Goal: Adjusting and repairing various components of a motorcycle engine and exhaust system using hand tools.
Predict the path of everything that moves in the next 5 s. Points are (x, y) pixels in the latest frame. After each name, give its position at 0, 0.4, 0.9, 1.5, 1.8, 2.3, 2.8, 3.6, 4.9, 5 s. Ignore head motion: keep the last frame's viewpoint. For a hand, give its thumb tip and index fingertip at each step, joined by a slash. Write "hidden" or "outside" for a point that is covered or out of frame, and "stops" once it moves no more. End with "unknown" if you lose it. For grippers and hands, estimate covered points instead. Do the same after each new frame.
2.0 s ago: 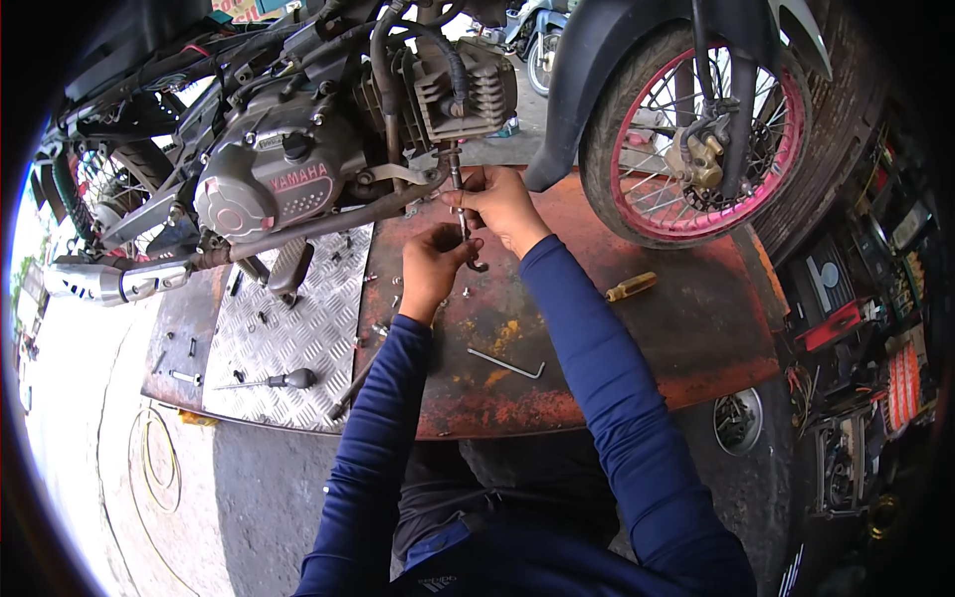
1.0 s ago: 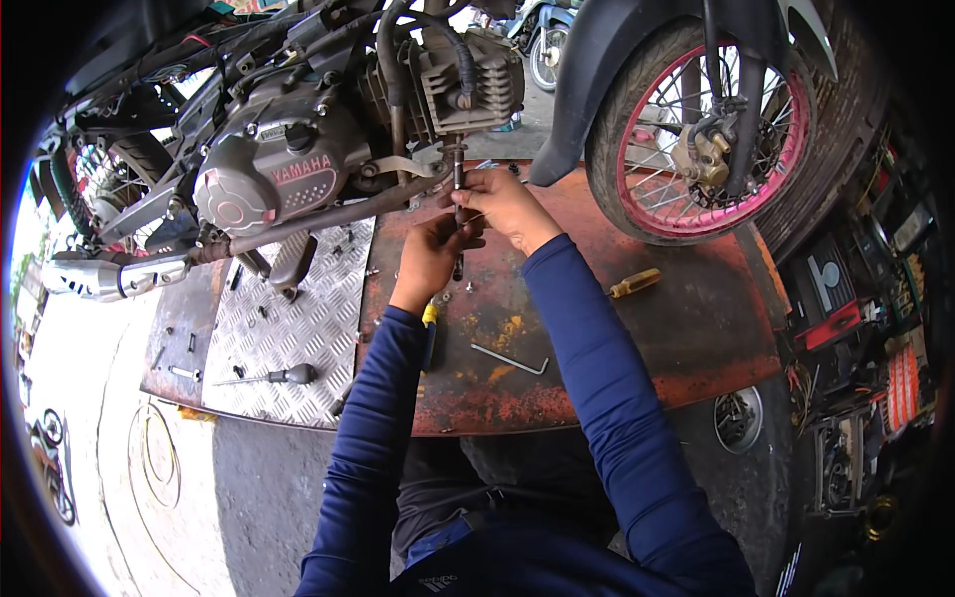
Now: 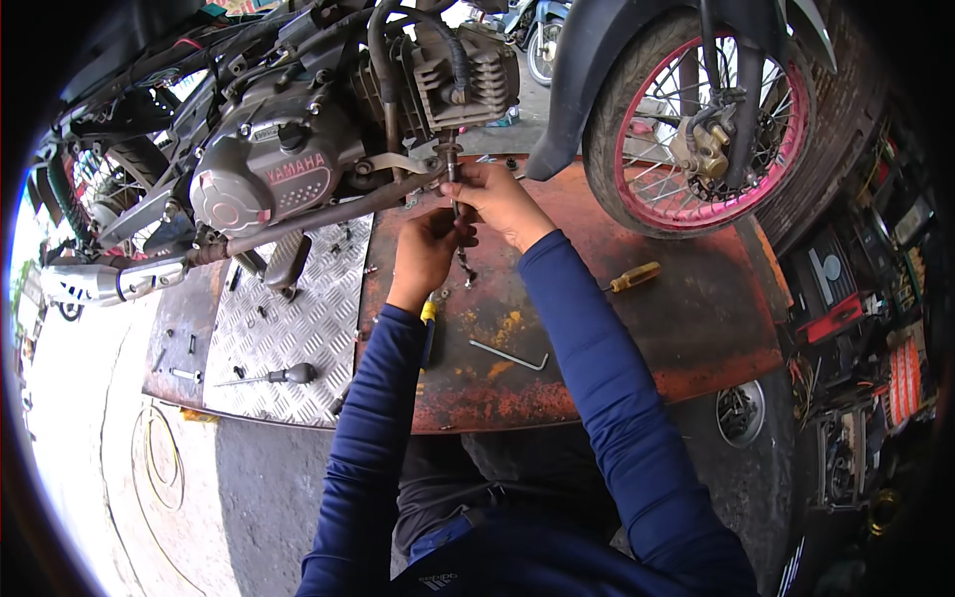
small chrome L-shaped socket wrench: (457, 213) (459, 243) (502, 363) (492, 368) stops
large L-shaped socket wrench: (340, 400) (340, 400) (340, 400) (340, 400) (340, 400) (340, 400) (340, 400) (340, 400) (459, 382) (475, 384)
small metal nut: hidden (453, 166) (472, 210) (479, 233) (483, 247) (496, 252) (502, 253) (515, 255) hidden hidden
left hand: (468, 229)/(469, 218) (465, 266)/(472, 258) (486, 365)/(486, 355) (440, 290)/(442, 282) (467, 246)/(473, 247) (480, 247)/(486, 249) (500, 261)/(501, 250) (509, 264)/(510, 255) (438, 419)/(432, 414) (454, 420)/(448, 415)
right hand: (446, 187)/(447, 185) (454, 170)/(455, 174) (466, 211)/(469, 208) (471, 254)/(474, 242) (494, 241)/(492, 239) (507, 252)/(508, 247) (523, 242)/(526, 268) (534, 247)/(532, 267) (491, 410)/(494, 398) (487, 411)/(488, 393)

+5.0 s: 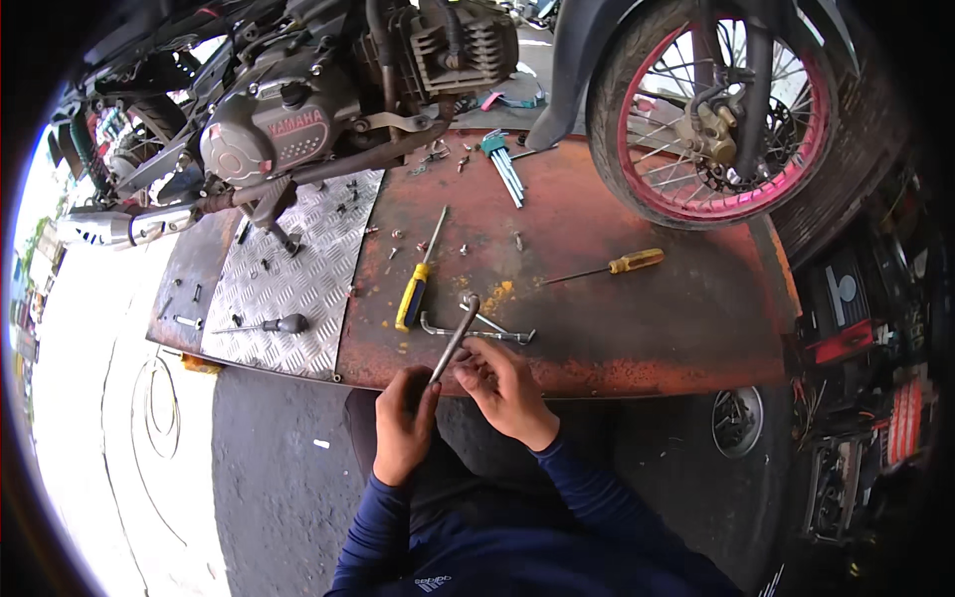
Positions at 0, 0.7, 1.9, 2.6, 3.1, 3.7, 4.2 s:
large L-shaped socket wrench: (452, 345) (629, 364) (497, 379) (274, 368) (262, 350) stops
left hand: (429, 380)/(424, 374) (569, 385)/(569, 376) (451, 399)/(447, 394) (191, 247)/(203, 238) (221, 187)/(236, 184) (185, 312)/(184, 308) (173, 309)/(174, 308)
right hand: (460, 373)/(465, 357) (626, 342)/(607, 358) (491, 365)/(489, 369) (326, 364)/(329, 370) (308, 345)/(312, 352) (297, 344)/(307, 351) (299, 348)/(308, 351)

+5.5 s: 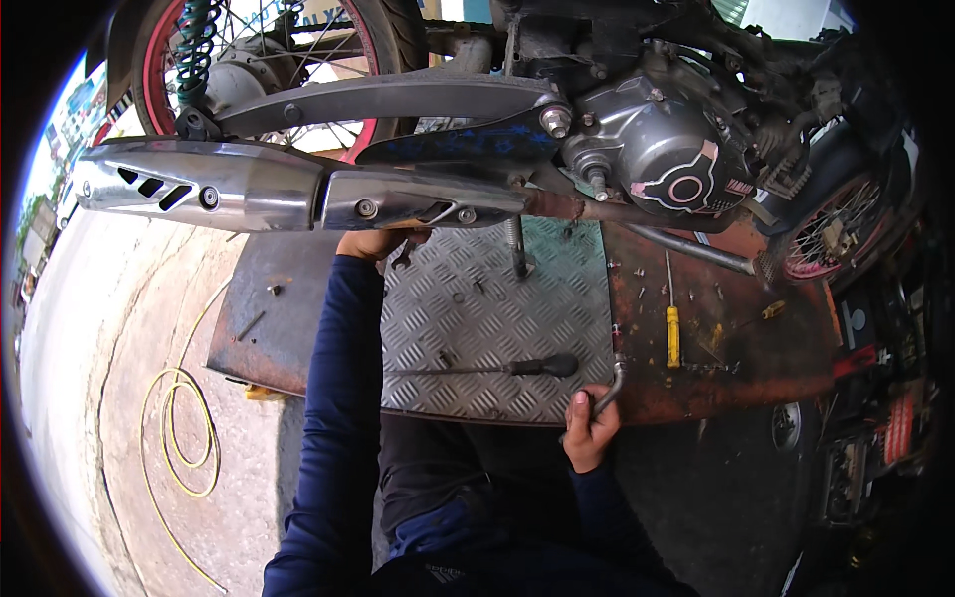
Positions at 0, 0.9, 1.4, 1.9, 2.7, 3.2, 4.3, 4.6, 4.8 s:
large L-shaped socket wrench: (597, 407) (430, 271) (407, 282) (431, 272) (454, 265) (447, 252) (453, 254) stops
left hand: (418, 203)/(427, 206) (431, 207)/(434, 200) (437, 215)/(448, 208) (425, 230)/(441, 219) (373, 279)/(392, 281) (376, 266)/(391, 273) (443, 222)/(451, 210) (440, 232)/(446, 240) (442, 239)/(450, 249)
right hand: (582, 392)/(580, 399) (421, 264)/(419, 268) (435, 259)/(425, 262) (439, 250)/(427, 265) (437, 254)/(442, 268) (433, 253)/(443, 255) (437, 256)/(448, 255) (445, 259)/(455, 261) (456, 264)/(469, 283)

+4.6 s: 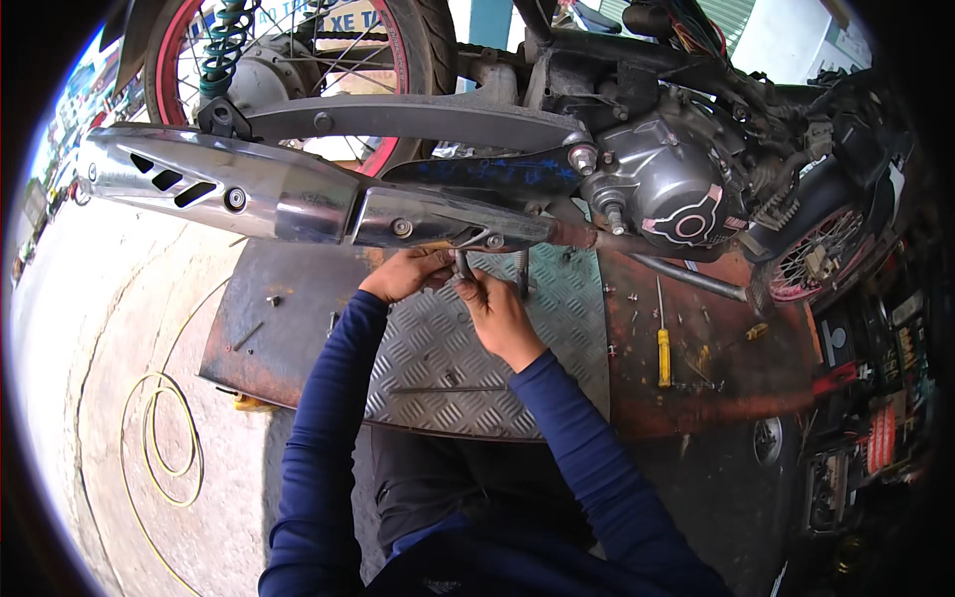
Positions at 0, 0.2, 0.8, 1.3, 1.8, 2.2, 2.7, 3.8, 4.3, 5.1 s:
large L-shaped socket wrench: (466, 275) (468, 278) (474, 291) (485, 288) (490, 281) (497, 342) (478, 331) (445, 320) (455, 320) (462, 320)
left hand: (451, 253)/(456, 261) (451, 259)/(458, 269) (438, 287)/(459, 275) (426, 305)/(441, 293) (403, 242)/(415, 227) (399, 219)/(410, 204) (428, 221)/(440, 205) (456, 230)/(467, 222) (453, 227)/(460, 224) (435, 248)/(447, 227)
right hand: (460, 280)/(466, 283) (470, 286)/(478, 304) (464, 294)/(481, 312) (481, 283)/(482, 275) (492, 300)/(520, 287) (508, 339)/(510, 326) (473, 418)/(481, 392) (421, 358)/(425, 333) (438, 373)/(422, 348) (409, 398)/(430, 366)

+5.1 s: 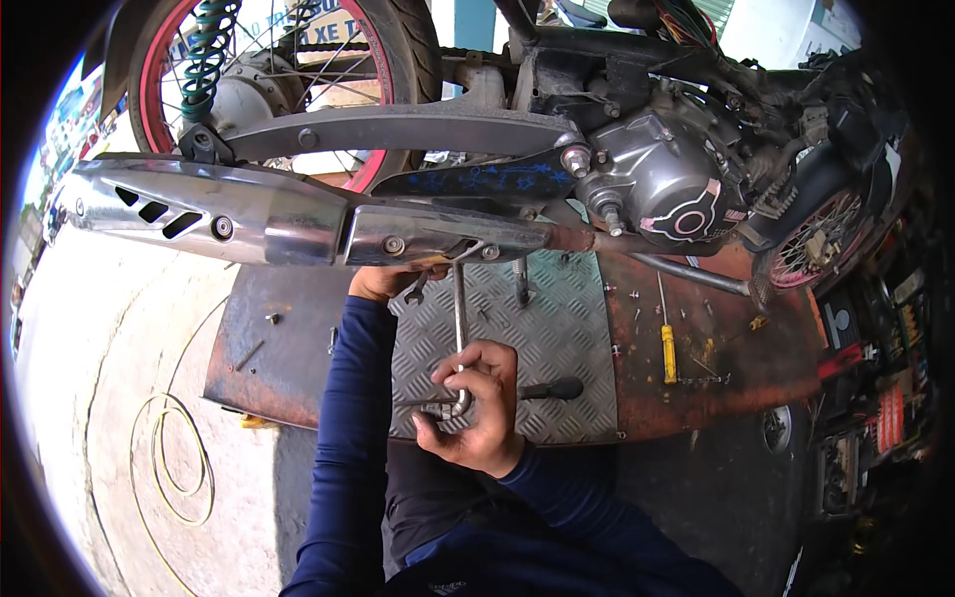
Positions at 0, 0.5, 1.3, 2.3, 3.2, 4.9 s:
large L-shaped socket wrench: (461, 333) (468, 330) (455, 344) (457, 338) (446, 337) (443, 341)
open-ended spanner: (419, 284) (438, 290) (433, 292) (429, 294) (428, 283) hidden
left hand: (430, 259)/(442, 236) (445, 256)/(453, 258) (446, 265)/(453, 258) (448, 267)/(454, 258) (444, 254)/(441, 233) unknown
right hand: (413, 414)/(432, 382) (462, 386)/(441, 345) (449, 412)/(436, 365) (468, 359)/(449, 363) (456, 347)/(442, 350) (449, 350)/(432, 349)

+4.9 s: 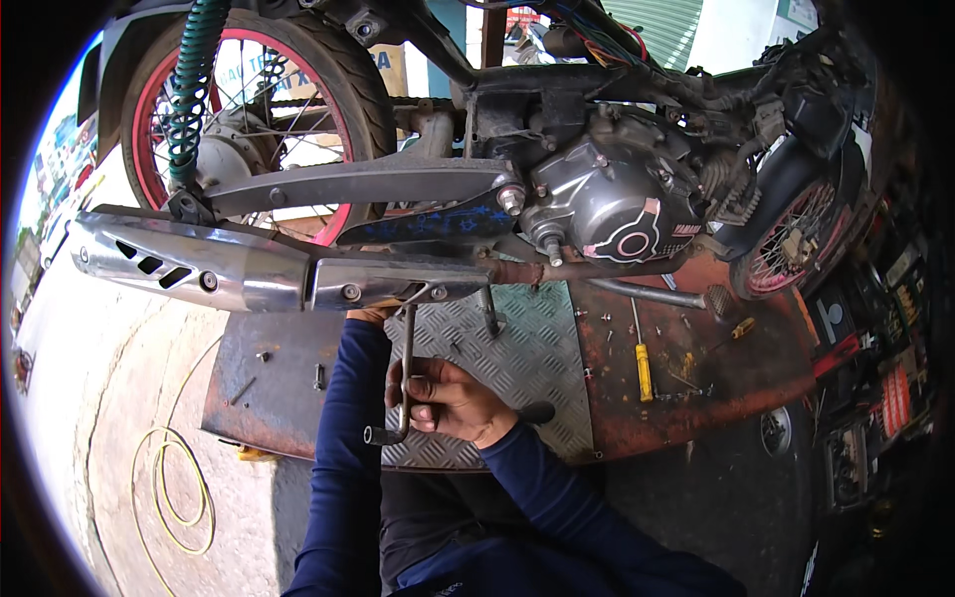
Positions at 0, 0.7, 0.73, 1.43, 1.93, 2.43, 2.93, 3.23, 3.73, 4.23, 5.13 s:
large L-shaped socket wrench: (406, 373) (399, 371) (397, 372) (355, 366) (391, 388) (472, 402) (404, 387) (379, 384) (393, 378) (496, 370) (527, 383)
right hand: (412, 381)/(397, 381) (412, 383)/(397, 381) (412, 383)/(395, 379) (410, 343)/(396, 354) (420, 372)/(413, 348) (462, 379)/(462, 384) (414, 352)/(416, 333) (410, 356)/(393, 328) (419, 339)/(414, 331) (500, 371)/(507, 365) (429, 288)/(408, 291)

